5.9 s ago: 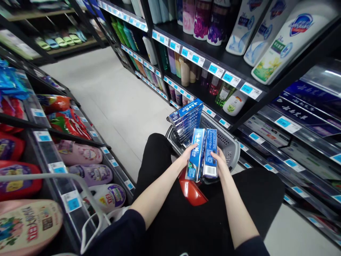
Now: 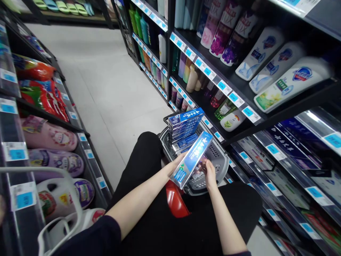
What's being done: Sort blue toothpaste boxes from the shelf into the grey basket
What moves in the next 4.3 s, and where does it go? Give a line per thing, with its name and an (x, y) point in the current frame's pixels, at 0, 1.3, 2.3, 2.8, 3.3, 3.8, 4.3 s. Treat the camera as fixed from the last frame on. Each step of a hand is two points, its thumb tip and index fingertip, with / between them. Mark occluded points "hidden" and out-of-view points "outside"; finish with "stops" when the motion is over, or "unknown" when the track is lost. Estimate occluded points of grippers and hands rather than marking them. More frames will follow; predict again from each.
right hand: (206, 160)/(201, 161) (192, 167)/(191, 169) (191, 171)/(189, 170) (191, 171)/(189, 169) (191, 172)/(188, 170) stops

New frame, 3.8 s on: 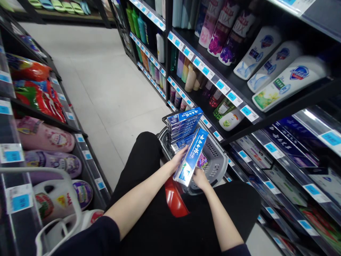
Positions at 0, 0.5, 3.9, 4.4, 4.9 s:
blue toothpaste box: (191, 156) (192, 157) hidden (179, 136) (180, 134)
left hand: (189, 146)/(195, 150) (189, 147)/(196, 151) (195, 154)/(199, 156) (196, 156)/(199, 157) (195, 160)/(196, 160)

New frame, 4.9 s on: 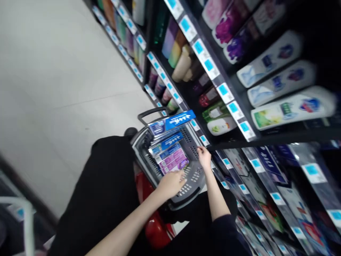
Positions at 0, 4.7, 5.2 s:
blue toothpaste box: hidden (197, 192) (193, 199)
left hand: (184, 180)/(184, 177) (172, 191)/(187, 184) (173, 175)/(190, 179)
right hand: (199, 149)/(198, 148) (191, 227)/(186, 208) (203, 225)/(191, 213)

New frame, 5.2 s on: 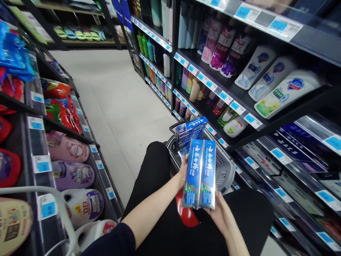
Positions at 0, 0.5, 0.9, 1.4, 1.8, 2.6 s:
blue toothpaste box: (208, 174) (208, 170) (204, 170) (206, 167) stops
left hand: (191, 153)/(204, 158) (194, 153)/(203, 156) (198, 156)/(204, 159) (195, 153)/(203, 156) stops
right hand: (217, 191)/(208, 187) (209, 166)/(203, 167) (207, 165)/(198, 168) (208, 164)/(201, 166) (208, 163)/(202, 164) (209, 168)/(207, 162)

